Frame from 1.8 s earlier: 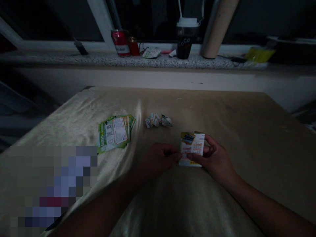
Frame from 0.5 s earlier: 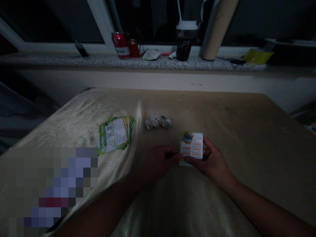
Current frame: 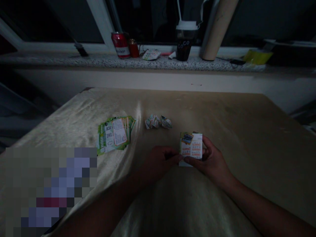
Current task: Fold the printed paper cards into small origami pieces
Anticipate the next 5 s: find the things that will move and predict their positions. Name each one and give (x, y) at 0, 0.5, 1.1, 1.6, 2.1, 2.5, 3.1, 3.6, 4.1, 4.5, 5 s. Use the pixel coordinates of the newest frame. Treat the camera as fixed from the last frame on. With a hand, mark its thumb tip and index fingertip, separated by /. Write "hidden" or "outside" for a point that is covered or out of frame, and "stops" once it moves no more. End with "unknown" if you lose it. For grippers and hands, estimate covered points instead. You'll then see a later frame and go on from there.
white printed paper card with a yellow stripe: (191, 149) (191, 149) (183, 150) stops
left hand: (182, 157)/(179, 163) (182, 157)/(180, 162) (175, 156)/(172, 161) stops
right hand: (184, 157)/(191, 141) (184, 158)/(191, 141) (187, 155)/(186, 142) (188, 157)/(187, 147) (194, 158)/(190, 152) (190, 156)/(189, 149) (190, 153)/(189, 152) (190, 150)/(190, 147) (190, 147)/(190, 145) (190, 148)/(188, 147) (193, 160)/(188, 149)

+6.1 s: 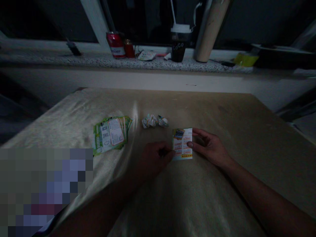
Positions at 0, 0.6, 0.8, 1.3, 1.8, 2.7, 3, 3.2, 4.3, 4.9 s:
white printed paper card with a yellow stripe: (183, 144) (182, 155) (183, 158) (184, 154) (184, 162) (181, 161) (181, 158) (182, 157) (181, 148) (181, 149)
left hand: (173, 152)/(170, 158) (173, 146)/(172, 149) (173, 147)/(172, 149) (172, 148)/(171, 147) (183, 157)/(183, 157) (175, 153)/(173, 158) (163, 145)/(163, 148) (178, 157)/(179, 155) (170, 147)/(169, 151) (169, 146)/(170, 147)
right hand: (188, 144)/(186, 132) (187, 151)/(184, 152) (188, 152)/(186, 155) (191, 147)/(190, 149) (187, 158)/(182, 159) (187, 162)/(184, 164) (189, 159)/(187, 161) (189, 159)/(186, 161) (192, 149)/(191, 149) (193, 147)/(191, 147)

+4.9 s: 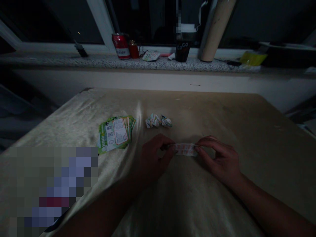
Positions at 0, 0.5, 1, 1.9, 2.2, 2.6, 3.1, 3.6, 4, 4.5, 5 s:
white printed paper card with a yellow stripe: (185, 149) (186, 161) (177, 166) (178, 171) (185, 162) (182, 159) (186, 159) (185, 164) (182, 158) (184, 161) (188, 159)
left hand: (172, 147)/(174, 148) (180, 155)/(179, 158) (176, 146)/(171, 153) (176, 144)/(175, 143) (178, 153)/(185, 152) (180, 153)/(182, 158) (184, 158)/(185, 157) (188, 162)/(193, 158) (185, 159)/(187, 157) (188, 164)/(189, 157) (182, 162)/(192, 151)
right hand: (197, 148)/(195, 148) (192, 158)/(190, 158) (191, 166)/(190, 166) (195, 176)/(190, 166) (197, 165)/(193, 157) (200, 145)/(196, 147) (189, 156)/(191, 159) (188, 155)/(193, 153) (192, 153)/(192, 145) (195, 146)/(194, 142) (190, 152)/(191, 158)

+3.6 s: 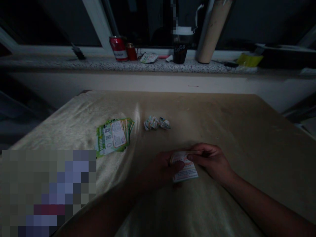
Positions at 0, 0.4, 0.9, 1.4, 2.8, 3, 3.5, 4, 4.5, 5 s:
white printed paper card with a yellow stripe: (184, 166) (181, 160) (183, 163) (187, 161) (177, 152) (175, 152) (178, 153) stops
left hand: (187, 164)/(192, 160) (184, 162)/(186, 159) (186, 167)/(188, 159) (181, 165)/(191, 154) (181, 154)/(181, 159) (181, 154)/(180, 159) (183, 157)/(181, 161) (184, 158)/(182, 162) (184, 158)/(185, 159) (183, 158)/(185, 160)
right hand: (187, 157)/(192, 155) (190, 155)/(191, 147) (194, 148)/(193, 144) (189, 155)/(190, 160) (192, 153)/(192, 161) (192, 154)/(192, 162) (193, 154)/(196, 163) (199, 146)/(202, 157) (196, 150)/(198, 159) (195, 151)/(198, 161)

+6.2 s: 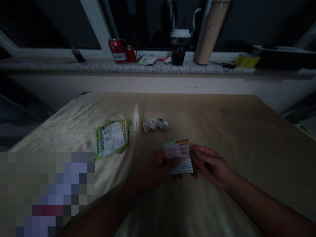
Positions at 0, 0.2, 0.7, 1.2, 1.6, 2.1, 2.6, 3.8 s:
right hand: (195, 151)/(199, 162) (195, 152)/(197, 162) (195, 152)/(191, 159) (195, 151)/(191, 159) (197, 155)/(200, 163) (197, 155)/(200, 162) (197, 155)/(199, 162) (198, 151)/(202, 159)

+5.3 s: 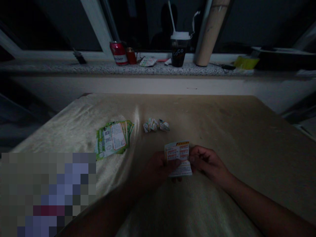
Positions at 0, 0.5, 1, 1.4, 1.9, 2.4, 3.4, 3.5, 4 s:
white printed paper card with a yellow stripe: (178, 159) (178, 159) (178, 157) (179, 155) (183, 154) (182, 159) (186, 170) (186, 167) (184, 165)
left hand: (183, 162)/(185, 163) (179, 156)/(180, 153) (179, 154)/(178, 150) (179, 155)/(179, 150) (182, 159)/(178, 157) (184, 162)/(182, 157) (184, 164)/(181, 167) (183, 163)/(181, 166) (181, 162)/(178, 164)
right hand: (189, 157)/(192, 163) (187, 158)/(188, 158) (189, 159)/(187, 155) (189, 163)/(187, 161) (197, 153)/(196, 159) (199, 160)/(193, 162) (187, 164)/(189, 165) (188, 163)/(188, 152) (188, 162)/(185, 163)

